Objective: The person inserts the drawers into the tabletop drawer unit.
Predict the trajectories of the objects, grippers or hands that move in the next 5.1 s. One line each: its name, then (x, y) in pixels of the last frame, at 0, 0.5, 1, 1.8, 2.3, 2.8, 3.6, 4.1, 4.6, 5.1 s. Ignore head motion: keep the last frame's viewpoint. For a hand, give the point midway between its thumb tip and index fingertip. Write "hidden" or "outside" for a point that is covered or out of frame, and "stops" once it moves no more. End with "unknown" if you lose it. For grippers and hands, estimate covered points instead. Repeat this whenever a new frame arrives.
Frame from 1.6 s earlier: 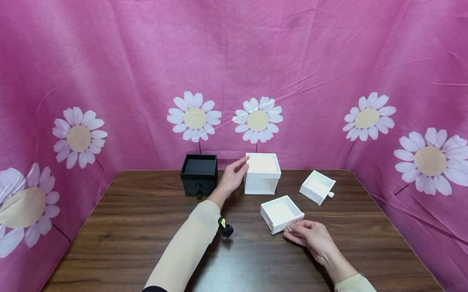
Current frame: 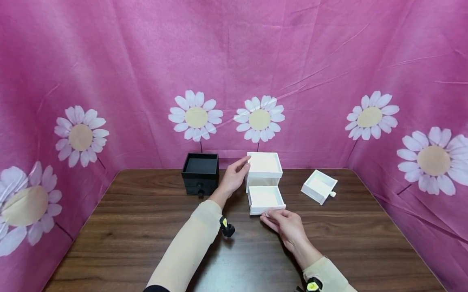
small white drawer with knob: (266, 200) (265, 197) (264, 196) (263, 191) (263, 189) stops
right hand: (273, 215) (272, 213) (270, 211) (268, 205) (270, 200) (269, 196) (269, 191) (277, 197) (295, 203) (322, 207)

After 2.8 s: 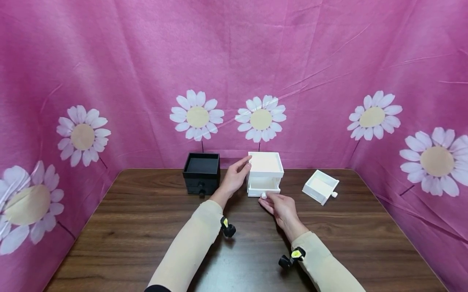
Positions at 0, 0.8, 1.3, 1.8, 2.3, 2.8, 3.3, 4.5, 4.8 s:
right hand: (270, 196) (270, 191) (278, 197) (296, 203) (323, 208) (342, 208) (349, 202) (338, 199) (338, 201)

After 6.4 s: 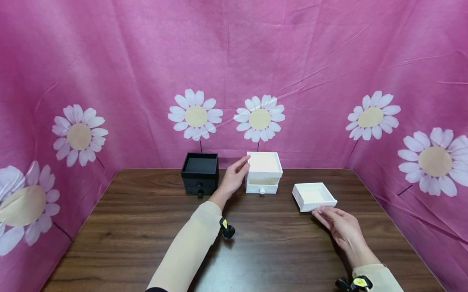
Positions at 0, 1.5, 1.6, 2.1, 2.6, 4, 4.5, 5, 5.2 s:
small white drawer with knob: (314, 196) (286, 199) (284, 198) (274, 196) (269, 194) (266, 188) (266, 186) (265, 183) (265, 182)
right hand: (327, 210) (296, 214) (294, 214) (284, 212) (278, 210) (272, 205) (272, 200) (269, 192) (269, 190)

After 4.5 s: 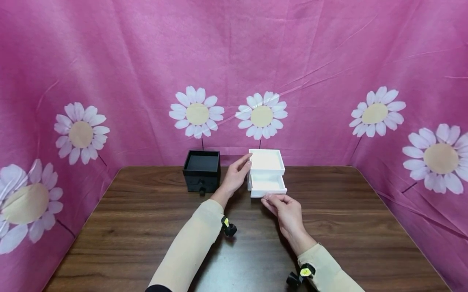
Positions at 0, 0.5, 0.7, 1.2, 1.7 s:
right hand: (274, 198) (271, 190) (271, 188) (271, 184) (271, 182)

